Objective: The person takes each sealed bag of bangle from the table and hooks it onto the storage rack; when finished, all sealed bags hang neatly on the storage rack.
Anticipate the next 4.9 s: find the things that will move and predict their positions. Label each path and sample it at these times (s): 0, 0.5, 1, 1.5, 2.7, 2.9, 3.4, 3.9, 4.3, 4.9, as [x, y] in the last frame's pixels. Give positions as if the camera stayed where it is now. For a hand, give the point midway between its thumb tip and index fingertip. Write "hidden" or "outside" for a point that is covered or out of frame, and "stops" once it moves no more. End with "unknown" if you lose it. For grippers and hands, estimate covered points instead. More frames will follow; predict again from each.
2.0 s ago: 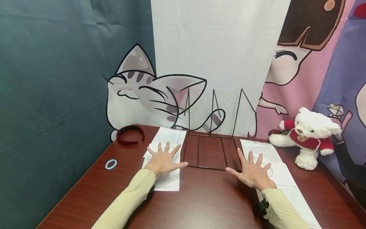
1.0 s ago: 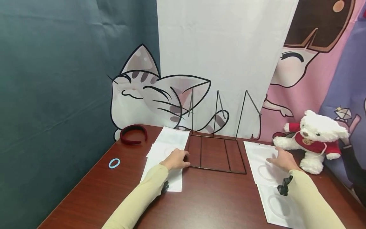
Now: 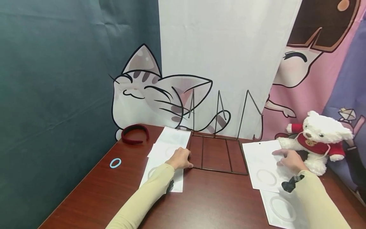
white sealed bag with pink bangle: [266, 165] [270, 162] [267, 154] [268, 151] [267, 145] [264, 141] [255, 125] [248, 118] stops
right hand: [278, 160] [278, 152] [279, 146] [283, 145] [279, 135] [276, 131] [265, 118] [259, 116] [260, 124] [272, 150]

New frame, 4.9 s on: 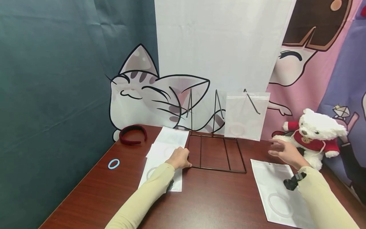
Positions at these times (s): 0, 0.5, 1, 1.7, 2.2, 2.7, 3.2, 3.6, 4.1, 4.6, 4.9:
white sealed bag with pale bangle: [278, 191] [278, 191] [281, 192] [281, 192] [275, 187] [268, 180] [257, 167] [256, 155] [256, 145] [256, 141] [255, 139]
right hand: [269, 148] [286, 169] [285, 170] [285, 169] [280, 159] [278, 151] [273, 144] [275, 134] [276, 125] [276, 120] [272, 118]

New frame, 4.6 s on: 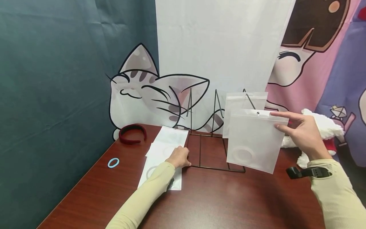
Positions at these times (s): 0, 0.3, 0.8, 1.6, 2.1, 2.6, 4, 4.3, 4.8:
white sealed bag with pale bangle: [256, 140] [254, 138] [249, 128] [245, 119] stops
white sealed bag with light bangle: [169, 141] [169, 141] [169, 141] [169, 141] [169, 141] [169, 141] [167, 141] [165, 137] [165, 133]
left hand: [188, 163] [188, 163] [188, 163] [188, 164] [188, 163] [173, 145] [153, 140] [151, 137] [148, 134]
right hand: [275, 120] [271, 117] [264, 108] [259, 112] [254, 140] [239, 161] [236, 164] stops

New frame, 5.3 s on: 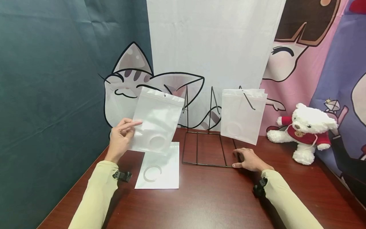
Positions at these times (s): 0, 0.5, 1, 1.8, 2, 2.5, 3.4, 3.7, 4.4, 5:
white sealed bag with light bangle: [157, 121] [154, 112] [193, 136] [203, 139] [203, 136] [205, 127] [204, 114] [209, 115] stops
left hand: [135, 125] [129, 120] [170, 134] [182, 137] [183, 135] [187, 127] [191, 122] [187, 132] [150, 146] [153, 148]

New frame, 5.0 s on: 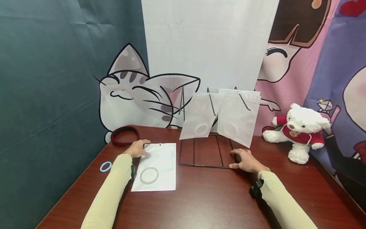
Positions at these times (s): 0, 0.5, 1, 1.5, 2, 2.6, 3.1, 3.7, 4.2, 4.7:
white sealed bag with dark bangle: [156, 166] [157, 167] [155, 165] [160, 163] [168, 144] [174, 139] [177, 138] [177, 135] [177, 119] [180, 112]
left hand: [149, 150] [146, 150] [145, 145] [150, 136] [155, 124] [159, 118] [161, 116] [163, 112] [167, 103] [171, 100]

